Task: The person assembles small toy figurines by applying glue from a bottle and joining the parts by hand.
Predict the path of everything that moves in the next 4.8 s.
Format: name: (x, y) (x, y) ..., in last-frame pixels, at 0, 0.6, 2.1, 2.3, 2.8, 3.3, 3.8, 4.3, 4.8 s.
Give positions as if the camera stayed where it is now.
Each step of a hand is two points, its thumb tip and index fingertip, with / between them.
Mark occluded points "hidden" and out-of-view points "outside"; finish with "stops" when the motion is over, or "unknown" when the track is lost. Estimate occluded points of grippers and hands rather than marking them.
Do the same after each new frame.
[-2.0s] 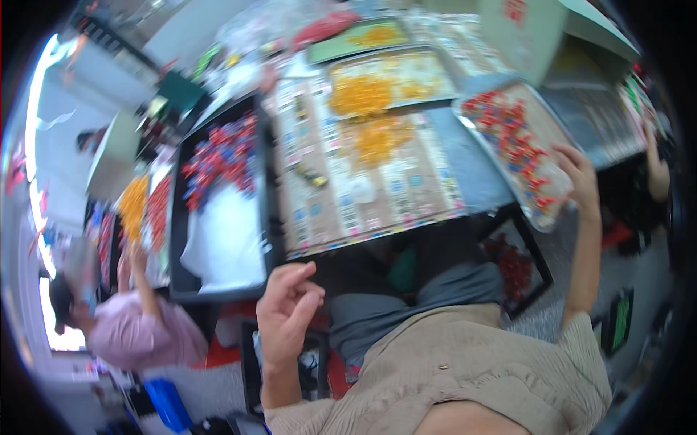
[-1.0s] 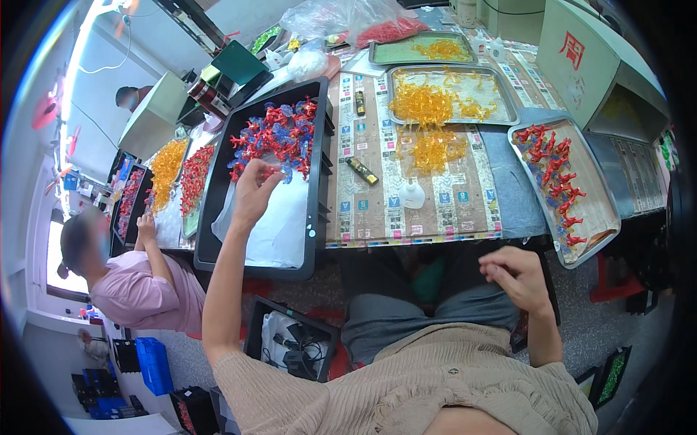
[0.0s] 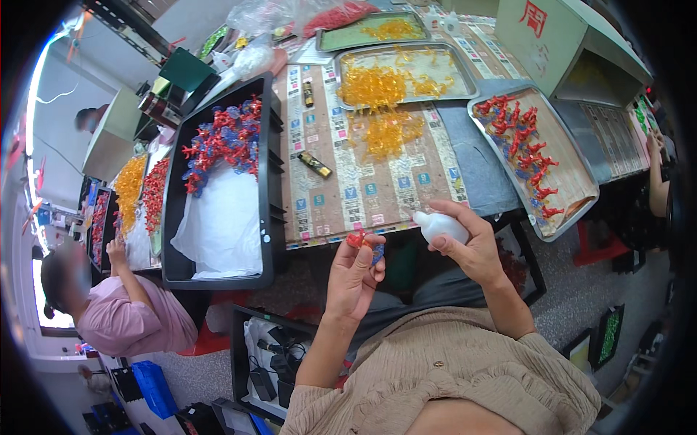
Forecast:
white glue bottle: (441, 227) (465, 259) (465, 262) (465, 261) (465, 263) (460, 264) (465, 264) (457, 262) (449, 226)
red figurine with blue base: (365, 244) (392, 252) (392, 252) (392, 253) (400, 253) (405, 256) (399, 258) (399, 258) (385, 255)
left hand: (365, 248)/(370, 235) (409, 269)/(398, 248) (409, 272)/(399, 251) (406, 272)/(395, 248) (406, 269)/(405, 256) (415, 273)/(410, 264) (416, 273)/(398, 261) (408, 275)/(395, 259) (396, 272)/(382, 255)
right hand: (431, 242)/(435, 208) (452, 273)/(467, 244) (451, 275)/(466, 248) (452, 274)/(467, 247) (451, 277)/(468, 249) (446, 279)/(462, 249) (449, 278)/(467, 249) (443, 275)/(458, 249) (437, 235)/(452, 213)

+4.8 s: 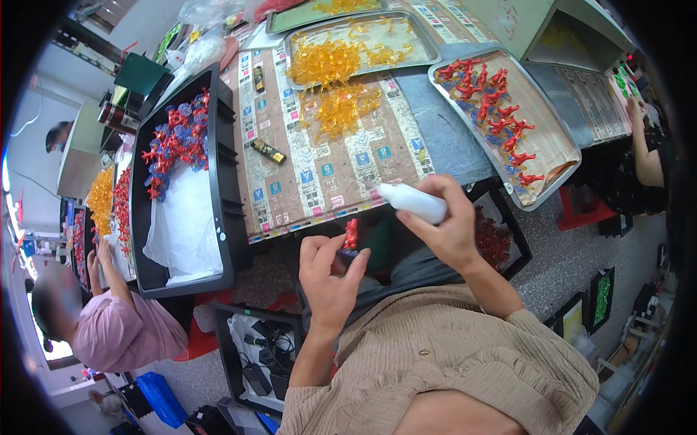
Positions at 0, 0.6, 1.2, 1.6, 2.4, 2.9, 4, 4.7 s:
white glue bottle: (415, 202) (334, 162) stops
red figurine with blue base: (351, 239) (337, 245) (345, 244) (355, 245) (348, 237) (358, 241) (380, 244) (387, 248)
translucent yellow plastic piece: hidden hidden (364, 91) (382, 105) (387, 143) (373, 232) (370, 249) (374, 258)
left hand: (364, 255)/(347, 239) (337, 258)/(337, 242) (346, 259)/(346, 243) (353, 258)/(356, 242) (350, 257)/(355, 237) (370, 263)/(364, 240) (393, 267)/(387, 242) (399, 273)/(394, 251)
right hand: (403, 214)/(418, 188) (340, 175)/(339, 146) (371, 94)/(373, 91) (394, 121)/(390, 106) (403, 149)/(403, 141) (393, 243)/(386, 232) (398, 253)/(394, 243) (402, 261)/(399, 250)

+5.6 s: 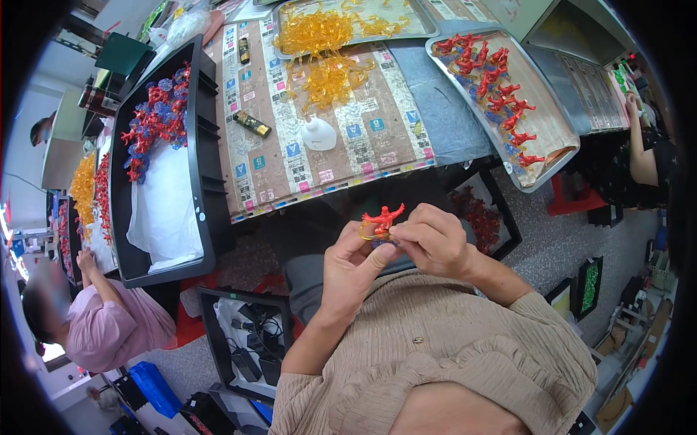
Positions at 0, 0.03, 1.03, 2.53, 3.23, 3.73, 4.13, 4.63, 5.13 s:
red figurine with blue base: (382, 225) (382, 225) (377, 214) (404, 180) (405, 188) (403, 192) (393, 193) (389, 198) (389, 201)
translucent yellow plastic piece: (370, 234) (370, 234) (368, 217) hidden (410, 196) (392, 194) (376, 192) (374, 203) (378, 208)
left hand: (393, 245)/(392, 229) (391, 244)/(391, 228) (382, 226)/(372, 208) (401, 193)/(401, 186) (397, 204)/(400, 179) (400, 210)/(402, 187) (395, 208)/(391, 190) (393, 210)/(393, 196) (385, 208)/(393, 199)
right hand: (398, 237)/(398, 229) (398, 238)/(398, 229) (391, 232)/(395, 220) (417, 186)/(426, 194) (420, 192)/(416, 184) (416, 191)/(407, 191) (415, 200)/(405, 185) (408, 210)/(406, 186) (413, 213)/(411, 215)

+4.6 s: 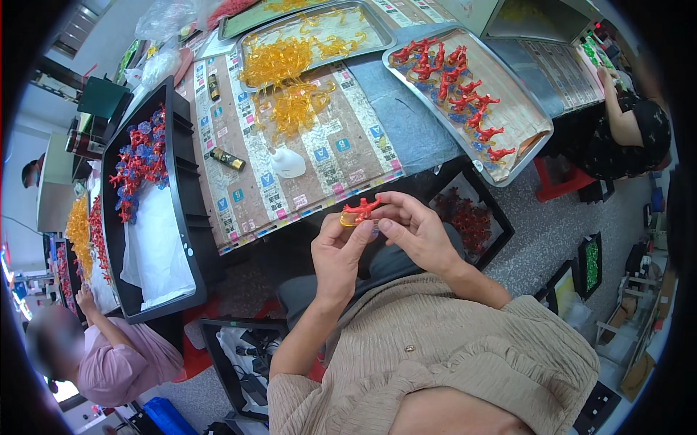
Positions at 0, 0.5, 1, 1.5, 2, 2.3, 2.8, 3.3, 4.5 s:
red figurine with blue base: (363, 214) (362, 217) (373, 221) (395, 243) (413, 248) (428, 244) (433, 241) (512, 155) (494, 119)
translucent yellow plastic piece: (348, 221) (352, 225) (369, 233) (390, 257) (403, 260) (424, 257) (427, 254) (508, 158) hidden
left hand: (368, 225)/(367, 212) (359, 224)/(367, 215) (378, 245)/(376, 218) (407, 269)/(399, 240) (421, 265)/(417, 250) (439, 271)/(432, 244) (444, 268)/(437, 245) (427, 262)/(419, 212) (131, 214)/(118, 201)
right hand: (382, 223)/(378, 200) (387, 226)/(386, 228) (408, 226)/(398, 223) (419, 258)/(419, 245) (434, 265)/(434, 250) (450, 257)/(447, 244) (457, 237)/(451, 221) (531, 157)/(526, 148) (454, 166)/(449, 156)

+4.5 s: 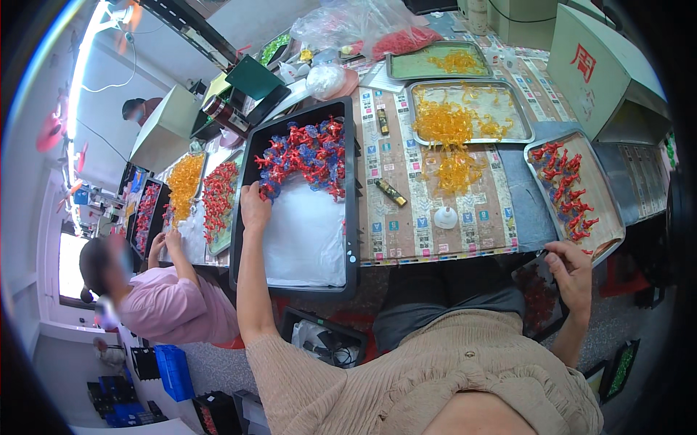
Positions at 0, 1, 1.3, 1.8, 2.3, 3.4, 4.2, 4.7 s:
white glue bottle: (445, 217) (445, 217) (452, 227) (469, 245) (474, 248) (502, 248) (500, 256) (498, 258)
red figurine with blue base: (265, 190) (379, 273) (418, 250) (441, 253) (453, 272) (440, 246) stops
left hand: (264, 196)/(255, 180) (368, 273)/(371, 252) (413, 254)/(410, 247) (439, 262)/(438, 241) (449, 275)/(454, 255) (447, 261)/(443, 240) (447, 266)/(440, 246) (448, 266)/(441, 249)
right hand: (552, 256)/(551, 247) (454, 233)/(460, 204) (444, 234)/(446, 214) (448, 261)/(457, 233) (456, 260)/(458, 241) (487, 265)/(506, 236) (485, 273)/(500, 248) (483, 274)/(498, 250)

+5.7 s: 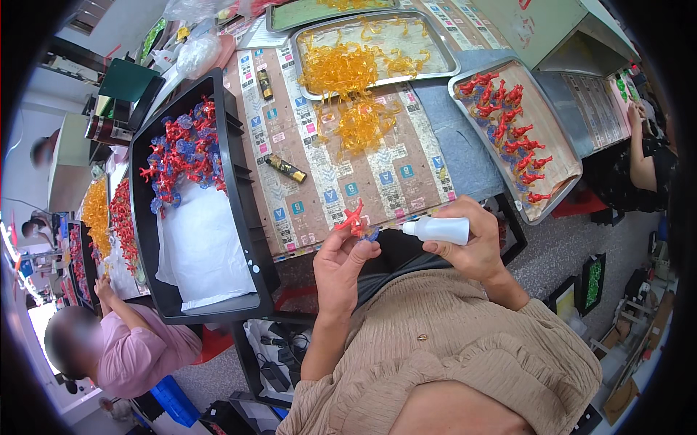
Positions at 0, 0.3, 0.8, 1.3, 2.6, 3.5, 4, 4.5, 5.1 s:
white glue bottle: (440, 229) (435, 228) (433, 235) (436, 237) (426, 213) (341, 184) stops
red figurine with blue base: (357, 225) (364, 224) (370, 227) (365, 232) (350, 233) (345, 237) (361, 241) (382, 244) (383, 244)
translucent yellow plastic piece: hidden hidden hidden hidden hidden hidden (403, 146) (417, 160) (415, 201)
left hand: (369, 243)/(360, 222) (362, 239)/(368, 225) (374, 242)/(371, 229) (379, 244)/(370, 233) (366, 246)/(347, 231) (350, 253)/(342, 237) (365, 255)/(359, 238) (381, 257)/(382, 239) (386, 263)/(383, 237)
right hand: (424, 249)/(438, 218) (421, 249)/(434, 215) (420, 252)/(432, 221) (423, 253)/(435, 223) (412, 226)/(426, 198) (389, 148)/(384, 137) (416, 157)/(411, 145) (433, 161)/(428, 153) (433, 211)/(428, 204)

